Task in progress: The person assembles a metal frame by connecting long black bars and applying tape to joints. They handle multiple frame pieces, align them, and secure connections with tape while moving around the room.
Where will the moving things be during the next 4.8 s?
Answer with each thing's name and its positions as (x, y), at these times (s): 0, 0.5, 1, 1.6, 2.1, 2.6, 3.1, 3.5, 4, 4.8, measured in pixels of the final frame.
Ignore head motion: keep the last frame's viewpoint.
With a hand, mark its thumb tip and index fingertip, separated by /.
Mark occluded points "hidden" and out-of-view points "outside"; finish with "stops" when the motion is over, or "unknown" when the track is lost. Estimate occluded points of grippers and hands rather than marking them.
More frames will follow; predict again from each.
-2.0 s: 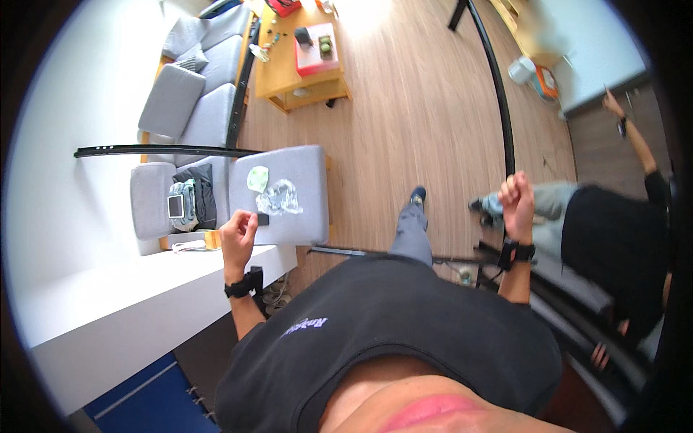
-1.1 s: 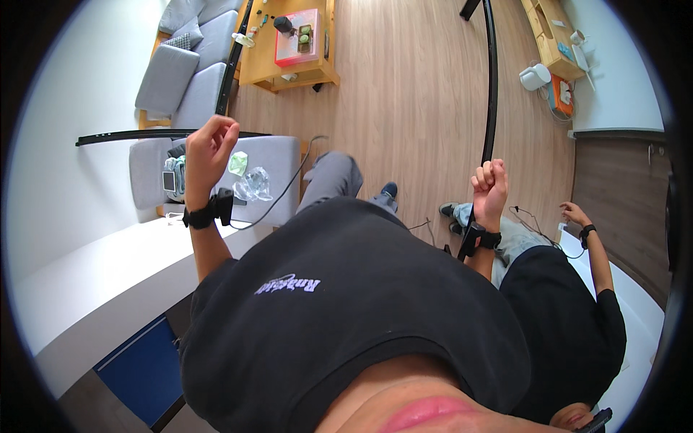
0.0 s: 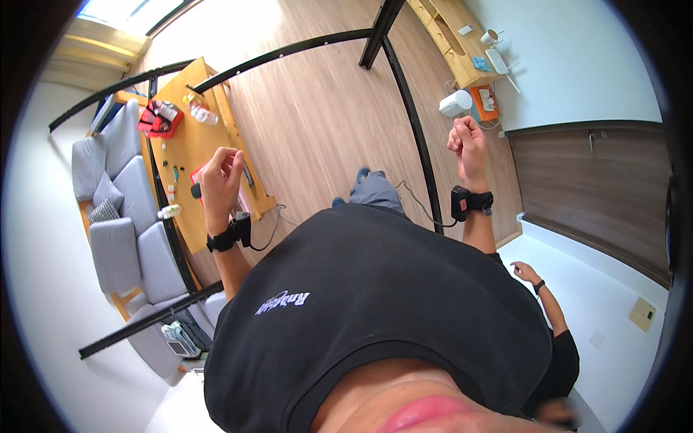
black metal frame post with attached rail: (381, 30) (381, 30) outside outside outside outside outside outside outside outside
left hand: (239, 153)/(236, 157) (282, 3)/(278, 8) outside outside outside outside outside outside outside outside
right hand: (457, 121)/(460, 132) outside outside outside outside outside outside outside outside unknown

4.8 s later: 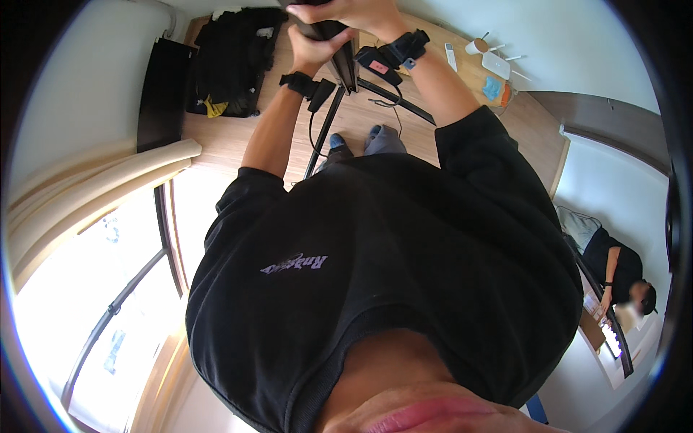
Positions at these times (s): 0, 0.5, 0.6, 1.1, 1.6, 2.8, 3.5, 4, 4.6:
black metal frame post with attached rail: (327, 27) outside outside hidden (625, 343) hidden (604, 170) (588, 97) (612, 112)
left hand: (352, 32)/(332, 9) outside outside (475, 19)/outside (549, 265)/(551, 258) (572, 242)/(575, 202) (626, 174)/(614, 132) (593, 121)/(582, 98) (614, 140)/(603, 105)

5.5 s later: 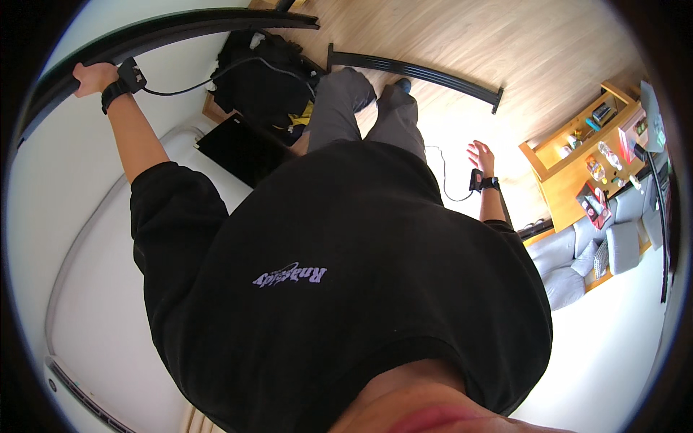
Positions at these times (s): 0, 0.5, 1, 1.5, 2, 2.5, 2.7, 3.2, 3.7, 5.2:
black metal frame post with attached rail: (125, 45) (143, 37) (158, 30) (112, 34) (104, 30) (187, 37) (191, 36) stops
right hand: (476, 143)/(474, 140) (440, 114)/(439, 112) (416, 128)/(416, 127) (415, 141)/(414, 139) (422, 134)/(420, 131) (415, 137)/(416, 135) (414, 140)/(416, 137) (414, 140)/(415, 137) (413, 139)/(413, 136) (410, 124)/(410, 122)

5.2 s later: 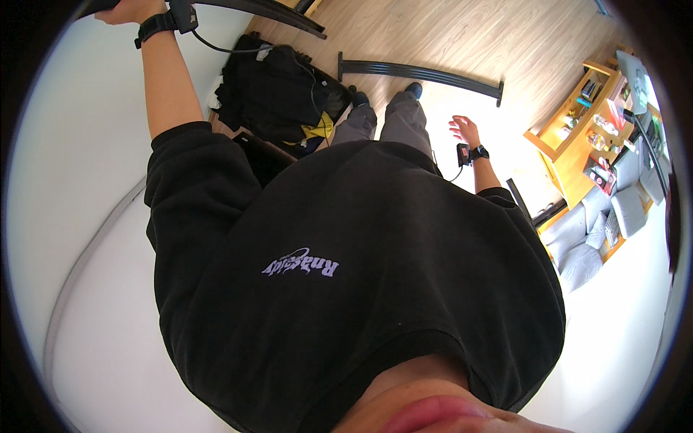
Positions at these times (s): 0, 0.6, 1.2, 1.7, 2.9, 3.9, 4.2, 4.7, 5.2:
black metal frame post with attached rail: (244, 5) (248, 3) (244, 1) outside hidden (296, 29) stops
black ribbed crossbar with end brackets: (422, 74) (422, 74) (422, 74) (422, 74) (422, 74) (422, 74) (422, 74) (419, 75) (431, 58)
right hand: (455, 118)/(452, 116) (453, 120)/(450, 119) (453, 120)/(451, 119) (453, 121)/(450, 121) (461, 128)/(463, 137) (453, 102)/(453, 105) (451, 93)/(451, 96) (448, 85)/(447, 89) (471, 66)/(469, 63)

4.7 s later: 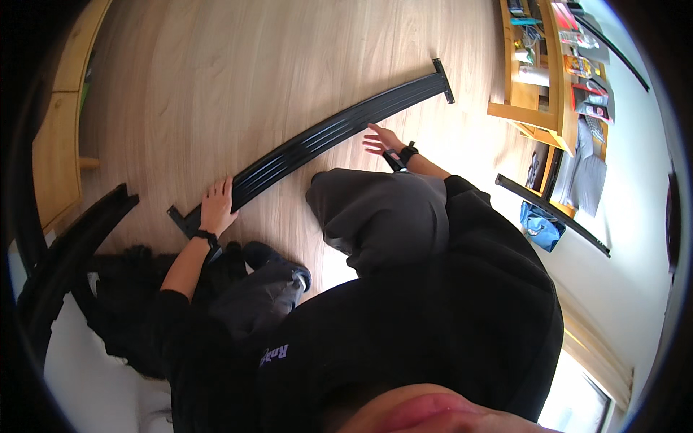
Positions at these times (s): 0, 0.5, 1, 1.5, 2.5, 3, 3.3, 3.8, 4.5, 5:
black ribbed crossbar with end brackets: (314, 141) (315, 98) outside outside (179, 155) (187, 142) (186, 145) (185, 150) (185, 152) (193, 159)
left hand: (236, 213)/(228, 177) (230, 203)/(219, 167) (255, 162)/(227, 115) (220, 278)/(183, 262) (161, 311)/(138, 292) (171, 317)/(153, 301) (167, 312)/(148, 296) (165, 310)/(148, 295) (163, 307)/(144, 288) (151, 292)/(136, 274)
right hand: (368, 123)/(367, 127) (397, 67)/(387, 64) unknown

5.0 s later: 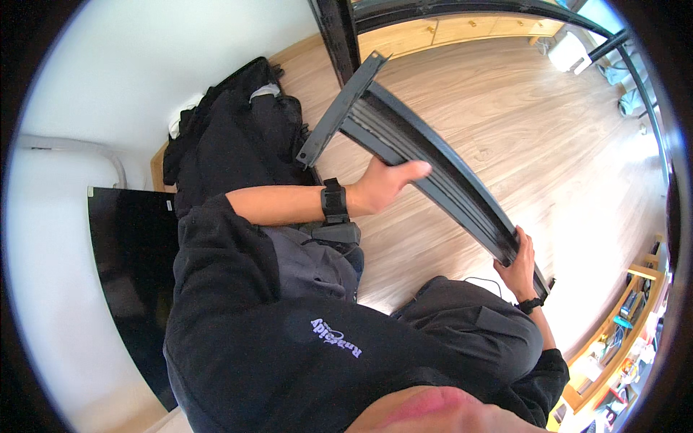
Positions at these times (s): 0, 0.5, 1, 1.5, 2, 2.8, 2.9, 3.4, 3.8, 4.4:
black ribbed crossbar with end brackets: (439, 173) (458, 199) (448, 192) (437, 186) (435, 185) (453, 200) (455, 199) (445, 186) (428, 195) (426, 187)
left hand: (424, 164)/(431, 151) (394, 141)/(399, 145) (395, 151)/(398, 153) (393, 158)/(397, 159) (393, 155)/(396, 155) (391, 151)/(393, 154) (393, 150)/(396, 151) (397, 148)/(399, 150) (376, 125)/(379, 134) (373, 99)/(377, 115)
right hand: (498, 260)/(518, 225) (506, 142)/(506, 104) outside outside outside/(380, 5) (460, 112)/(462, 69) (486, 152)/(491, 111) (487, 258)/(498, 212) (488, 288)/(480, 234) (476, 281)/(473, 234)

